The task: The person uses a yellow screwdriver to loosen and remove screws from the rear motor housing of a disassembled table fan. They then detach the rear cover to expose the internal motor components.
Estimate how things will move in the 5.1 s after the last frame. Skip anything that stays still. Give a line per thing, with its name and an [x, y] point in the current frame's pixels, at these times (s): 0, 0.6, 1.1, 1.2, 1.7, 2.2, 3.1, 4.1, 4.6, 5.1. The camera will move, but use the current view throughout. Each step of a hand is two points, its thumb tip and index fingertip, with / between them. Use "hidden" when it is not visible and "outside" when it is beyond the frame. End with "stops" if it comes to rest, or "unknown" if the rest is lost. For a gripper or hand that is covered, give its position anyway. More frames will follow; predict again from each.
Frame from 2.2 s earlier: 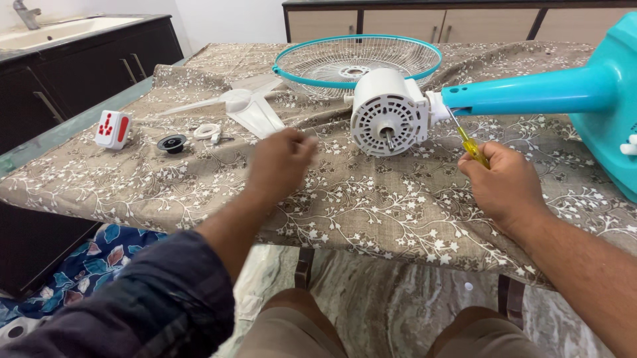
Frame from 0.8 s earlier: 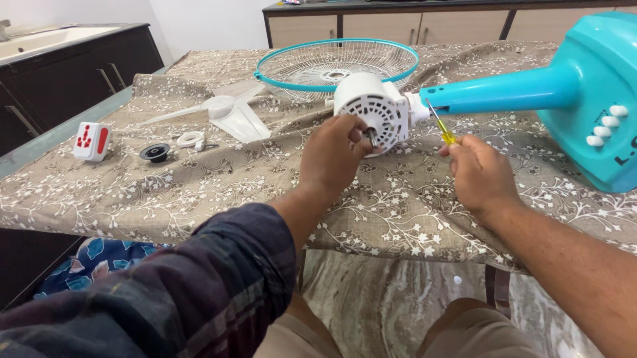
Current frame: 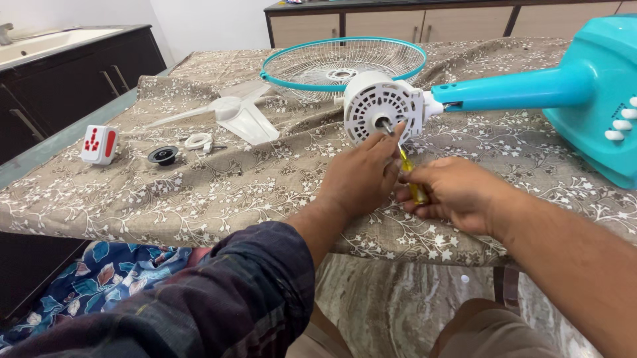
yellow screwdriver: [407, 165] [393, 168] [394, 167] [394, 168] [394, 168] [386, 170] [381, 167] [383, 166] [374, 156] [360, 162]
left hand: [393, 163]/[398, 126] [395, 169]/[400, 134] [397, 174]/[399, 133] [394, 168]/[399, 133] [396, 170]/[400, 136] [382, 158]/[389, 156] [389, 190]/[379, 199] [393, 176]/[387, 192] [375, 159]/[382, 177] [366, 140]/[361, 163]
right hand: [411, 172]/[404, 184] [402, 172]/[386, 180] [403, 170]/[388, 179] [403, 168]/[388, 179] [404, 168]/[389, 181] [391, 172]/[381, 180] [378, 169]/[378, 184] [453, 122]/[449, 55] [448, 131]/[442, 94] [456, 135]/[439, 85]

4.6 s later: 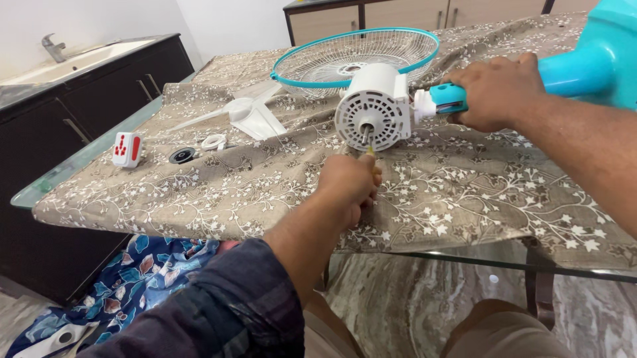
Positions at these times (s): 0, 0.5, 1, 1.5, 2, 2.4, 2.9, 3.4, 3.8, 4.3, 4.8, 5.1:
yellow screwdriver: [370, 152] [356, 158] [360, 157] [370, 158] [368, 164] [370, 164] [366, 174] [365, 166] [368, 157] stops
left hand: [372, 155]/[380, 173] [361, 137]/[358, 160] [367, 158]/[366, 175] [366, 148]/[376, 167] [370, 152]/[379, 169] [367, 148]/[368, 167] [360, 159]/[374, 168] [372, 185]/[373, 173] [374, 187]/[364, 178] [370, 180]/[365, 175] [371, 183]/[357, 171] [366, 181]/[357, 168]
right hand: [454, 123]/[448, 84] [463, 127]/[443, 75] [385, 201]/[388, 181] [381, 225]/[390, 190] [373, 158]/[375, 178] [373, 164]/[364, 178] [360, 164]/[365, 172] [363, 156]/[356, 176] [357, 158]/[359, 171] [363, 165]/[363, 170] [369, 163]/[367, 169] [374, 162]/[362, 173]

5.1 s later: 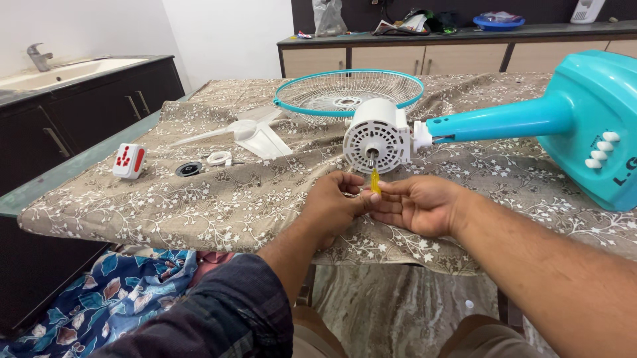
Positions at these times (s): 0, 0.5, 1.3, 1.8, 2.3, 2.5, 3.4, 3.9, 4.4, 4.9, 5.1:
left hand: [377, 196]/[366, 185] [379, 198]/[368, 181] [383, 203]/[366, 183] [383, 200]/[377, 188] [384, 201]/[371, 185] [385, 199]/[371, 186] [386, 200]/[368, 189] [388, 203]/[374, 193] [388, 201]/[374, 192] stops

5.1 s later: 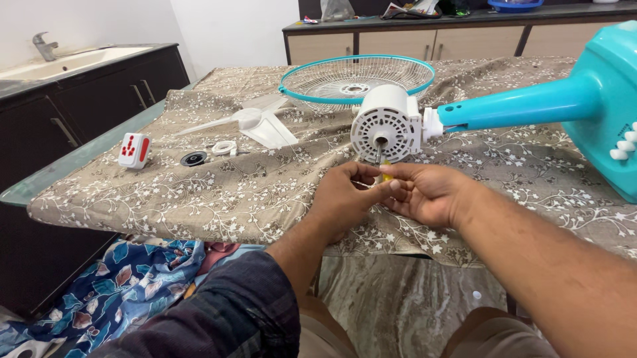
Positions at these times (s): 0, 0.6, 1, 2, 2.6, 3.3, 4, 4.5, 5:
yellow screwdriver: [386, 169] [392, 169] [425, 175] [445, 166] [446, 166] [443, 168] [451, 174] stops
left hand: [395, 188]/[380, 177] [394, 190]/[383, 181] [369, 170]/[371, 167] [390, 159]/[379, 157] [389, 162]/[376, 164] [259, 170]/[253, 173] [256, 177]/[247, 179] [274, 164]/[263, 168] [395, 141]/[394, 164]
right hand: [387, 166]/[378, 174] [394, 174]/[388, 178] [420, 176]/[424, 171] [435, 176]/[450, 174] [435, 177]/[452, 177] [432, 179]/[448, 177] [439, 182]/[455, 177] stops

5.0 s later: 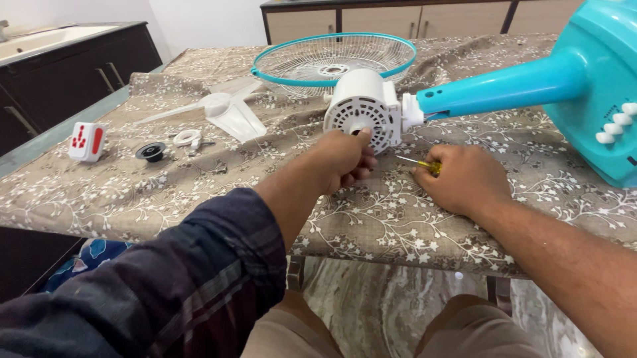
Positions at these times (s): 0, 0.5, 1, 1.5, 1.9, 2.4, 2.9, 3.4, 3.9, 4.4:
yellow screwdriver: [425, 165] [428, 162] [377, 110] [392, 93] [393, 116] [415, 133] [410, 152] [400, 161] stops
round white vented motor cover: [358, 122] [362, 124] [361, 124] [362, 128] [356, 128] [362, 129] [366, 107] stops
left hand: [370, 128]/[370, 154] [337, 108]/[326, 119] [361, 118]/[346, 93] [355, 119]/[345, 101] [344, 128]/[332, 99] [344, 137]/[328, 136] [351, 134]/[334, 123] [364, 125]/[338, 125] [360, 124]/[344, 126] [357, 120]/[329, 107]
right hand: [414, 172]/[433, 170] [414, 172]/[433, 165] [362, 130]/[378, 88] [372, 127]/[374, 107] [373, 131]/[367, 105] [391, 131]/[388, 139] [395, 111]/[388, 127] [379, 109]/[381, 127] [383, 103]/[383, 123] [377, 110]/[380, 126]

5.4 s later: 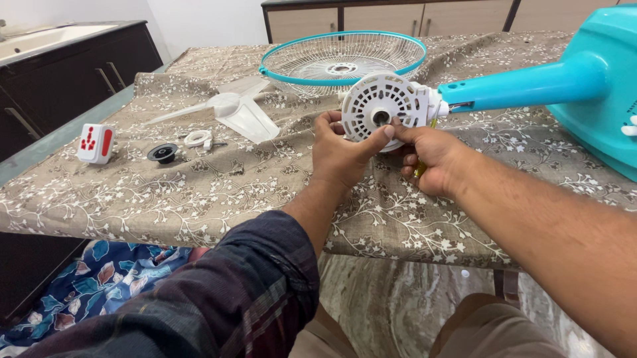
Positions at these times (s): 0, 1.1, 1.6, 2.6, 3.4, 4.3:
yellow screwdriver: [431, 127] [414, 83] [428, 128] [420, 131] [385, 171] [388, 171]
round white vented motor cover: [380, 111] [380, 125] [379, 131] [376, 138] [195, 112] [242, 123]
left hand: [390, 131]/[340, 117] [392, 135]/[352, 125] [361, 117]/[363, 122] [384, 144]/[372, 125] [192, 109]/[174, 103] [254, 150]/[248, 155]
right hand: [394, 123]/[396, 136] [389, 115]/[396, 96] [401, 145]/[405, 138] [397, 148]/[396, 140] [374, 194]/[388, 183] [376, 189]/[392, 185]

